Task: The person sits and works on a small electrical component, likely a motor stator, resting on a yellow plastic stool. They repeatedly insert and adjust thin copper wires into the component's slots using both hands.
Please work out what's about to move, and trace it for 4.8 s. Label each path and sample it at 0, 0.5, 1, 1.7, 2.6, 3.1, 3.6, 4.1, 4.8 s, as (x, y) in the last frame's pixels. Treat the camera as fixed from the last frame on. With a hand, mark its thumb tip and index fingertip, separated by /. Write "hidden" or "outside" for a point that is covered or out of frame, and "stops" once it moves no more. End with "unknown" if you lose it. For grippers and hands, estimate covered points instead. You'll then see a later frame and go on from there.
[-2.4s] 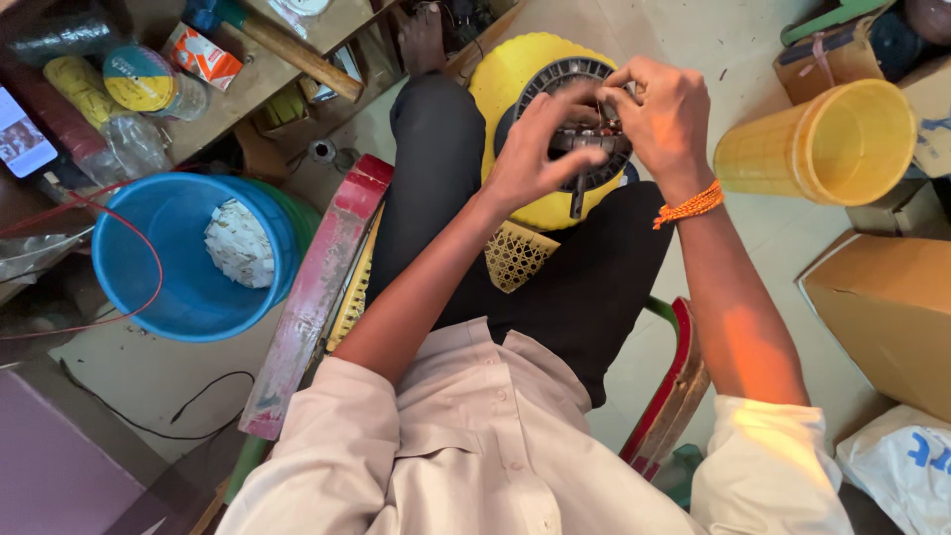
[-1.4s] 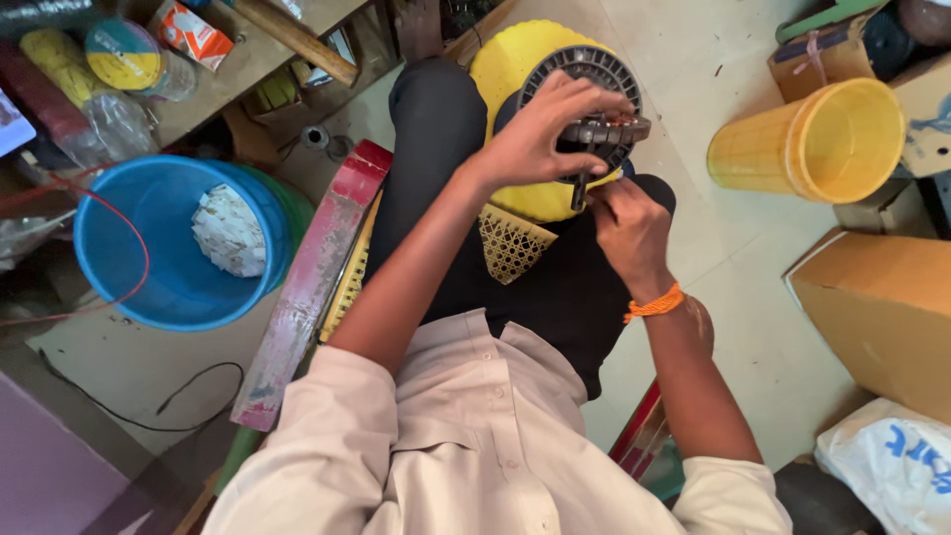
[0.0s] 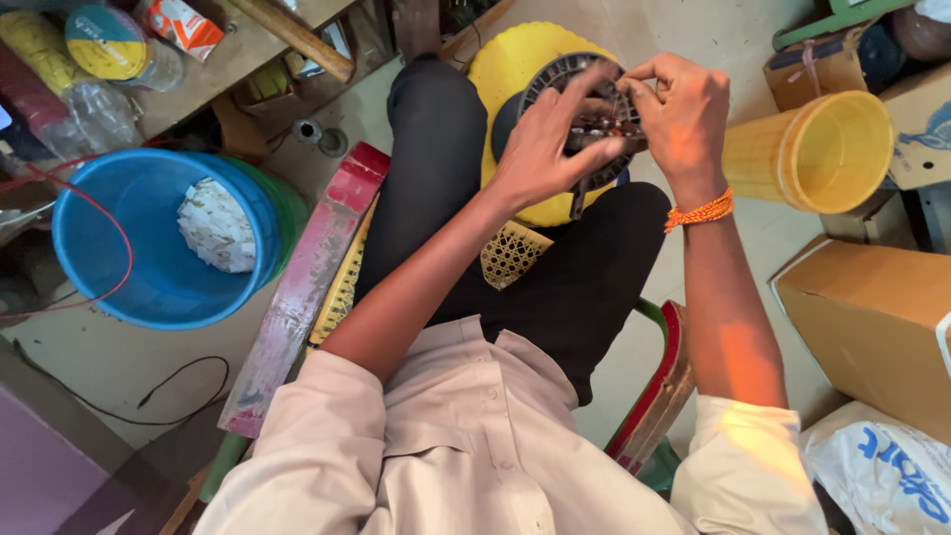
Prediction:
thin copper winding wire: (620, 89) (597, 141) (583, 168) (637, 152) (602, 139) (602, 168) (594, 192) (636, 157) (620, 89)
left hand: (618, 147)/(601, 65) (595, 130)/(623, 55) (596, 124)/(607, 101) (598, 158)/(612, 129) (599, 131)/(623, 55) (594, 126)/(601, 108) (599, 170)/(605, 120) (597, 163)/(612, 130) (618, 111)/(581, 16)
right hand: (631, 80)/(631, 79) (602, 149)/(616, 147) (585, 182)/(592, 182) (650, 149)/(663, 158) (608, 148)/(621, 143) (607, 169)/(617, 174) (600, 201)/(601, 197) (651, 162)/(655, 164) (627, 78)/(634, 74)

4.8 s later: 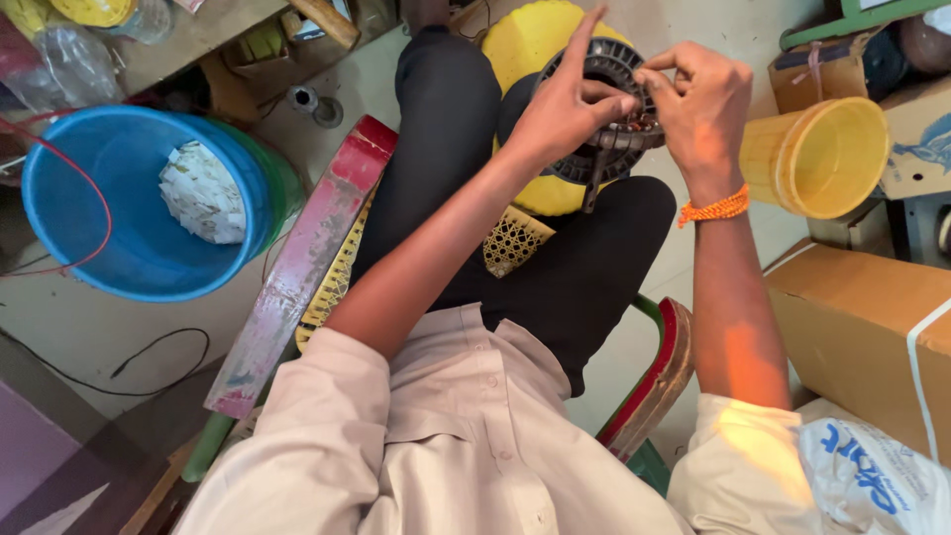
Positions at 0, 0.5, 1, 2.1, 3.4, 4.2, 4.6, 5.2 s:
motor stator with shaft: (609, 137) (614, 136) (613, 138) (609, 138) (610, 138) (586, 143) (600, 139) (604, 141)
thin copper winding wire: (635, 83) (602, 165) (663, 182) (632, 98) (651, 120) (597, 129) (586, 171) (651, 185)
left hand: (631, 106)/(601, 4) (622, 121)/(652, 71) (617, 155)/(636, 119) (626, 117)/(635, 12) (609, 152)/(626, 121) (592, 124)/(616, 58) (602, 122)/(618, 99) (599, 153)/(627, 124)
right hand: (643, 72)/(650, 69) (607, 175)/(614, 173) (668, 189)/(673, 186) (643, 91)/(654, 89) (659, 114)/(671, 120) (609, 135)/(621, 134) (583, 178)/(595, 180) (661, 187)/(670, 192)

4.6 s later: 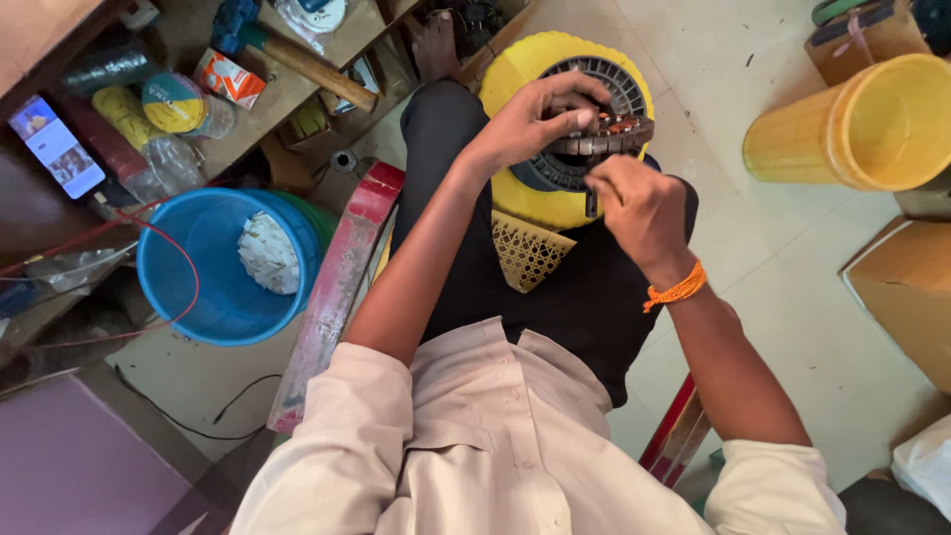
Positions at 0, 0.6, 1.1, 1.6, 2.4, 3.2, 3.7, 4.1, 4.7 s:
thin copper winding wire: (588, 172) (659, 174) (630, 125) (649, 101) (596, 154) (647, 146) (637, 126) (645, 103) (603, 137)
left hand: (595, 123)/(608, 98) (602, 153)/(620, 120) (607, 156)/(607, 126) (614, 152)/(613, 123) (593, 131)/(616, 40) (603, 154)/(607, 119) (608, 150)/(609, 113) (612, 160)/(613, 118) (606, 125)/(614, 30)
right hand: (587, 179)/(598, 179) (670, 175)/(681, 178) (643, 113)/(652, 121) (663, 97)/(675, 102) (603, 158)/(614, 156) (659, 148)/(666, 147) (644, 126)/(657, 125) (652, 99)/(662, 99) (607, 139)/(621, 137)

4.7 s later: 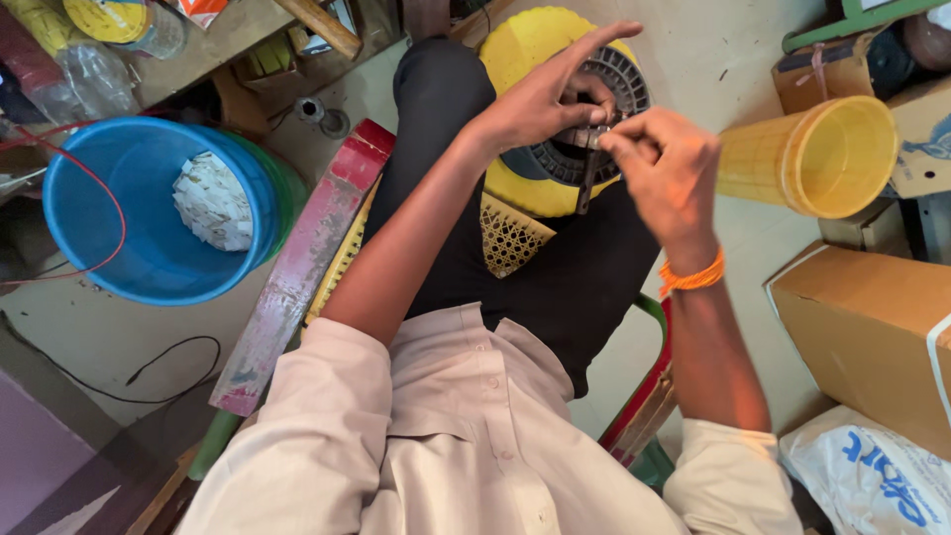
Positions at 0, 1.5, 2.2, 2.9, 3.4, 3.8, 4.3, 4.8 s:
motor stator with shaft: (596, 137) (600, 147) (605, 147) (601, 155) (593, 143) (598, 139) (601, 147) (603, 146)
thin copper winding wire: (602, 134) (629, 127) (644, 108) (618, 101) (593, 152) (581, 176) (633, 186) (649, 103)
left hand: (603, 122)/(628, 25) (597, 164)/(611, 131) (595, 163)/(617, 132) (614, 116)/(621, 18) (593, 123)/(607, 117) (598, 115)/(608, 107) (596, 165)/(619, 130) (598, 164)/(620, 128)
right hand: (607, 137)/(622, 137) (641, 125)/(638, 124) (655, 101)/(658, 111) (624, 92)/(642, 90) (601, 155)/(610, 156) (583, 186)/(589, 185) (648, 200)/(653, 199) (658, 99)/(666, 101)

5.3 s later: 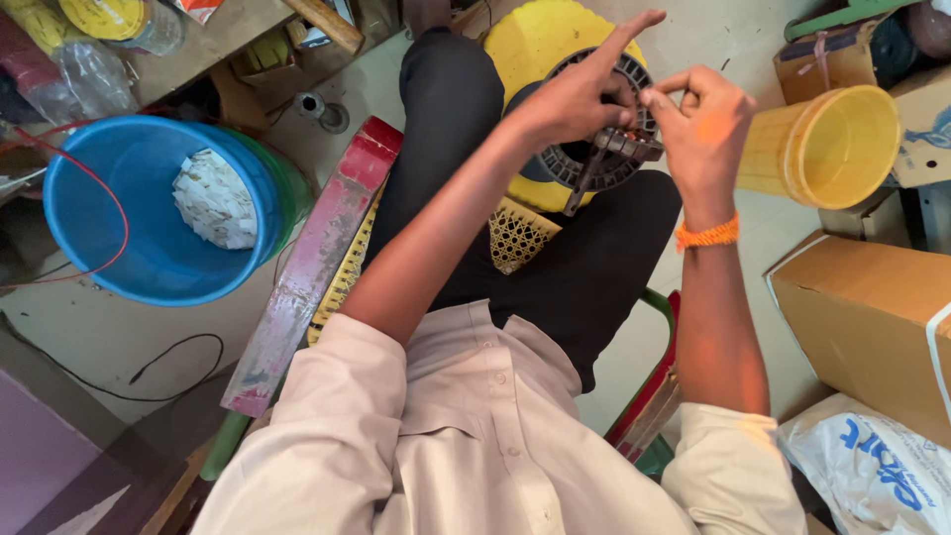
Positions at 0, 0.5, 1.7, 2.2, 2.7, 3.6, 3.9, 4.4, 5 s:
motor stator with shaft: (615, 143) (605, 126) (609, 141) stops
thin copper winding wire: (640, 101) (594, 139) (601, 168) (566, 198) (637, 190) (630, 93) (610, 139) (584, 186) (640, 149)
left hand: (630, 119)/(657, 10) (598, 109)/(621, 109) (603, 117)/(648, 52) (606, 150)/(625, 103) (595, 164)/(617, 130) (621, 124)/(617, 19) (607, 130)/(638, 101) (614, 134)/(631, 114) (602, 164)/(627, 134)
right hand: (648, 94)/(658, 93) (601, 148)/(608, 144) (605, 171)/(605, 181) (566, 204)/(567, 206) (647, 195)/(649, 203) (638, 88)/(652, 81) (624, 144)/(637, 147) (583, 196)/(591, 197) (649, 153)/(655, 158)

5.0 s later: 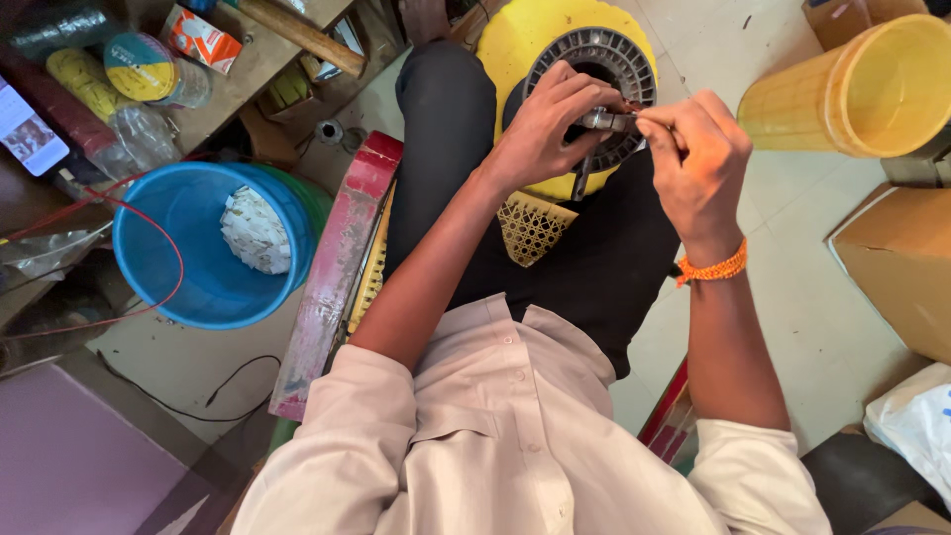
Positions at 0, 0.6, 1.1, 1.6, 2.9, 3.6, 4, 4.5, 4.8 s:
motor stator with shaft: (606, 120) (611, 120) (604, 118) (609, 119) (610, 118) (609, 115) (609, 120) (603, 119) (609, 101)
thin copper winding wire: (636, 116) (624, 71) (600, 127) (608, 176) (626, 91) (610, 169) (652, 129) (631, 90) (658, 53)
left hand: (603, 139)/(621, 103) (623, 92)/outside (601, 104)/(633, 66) (610, 145)/(629, 101) (619, 100)/(639, 1) (617, 146)/(632, 91) (606, 137)/(622, 100) (614, 130)/(623, 88) (611, 120)/(624, 84)
right hand: (647, 119)/(652, 122) (629, 62)/(644, 56) (606, 132)/(617, 133) (612, 179)/(620, 178) (638, 85)/(651, 82) (612, 175)/(617, 171) (660, 134)/(669, 134) (644, 89)/(649, 96) (661, 57)/(670, 57)

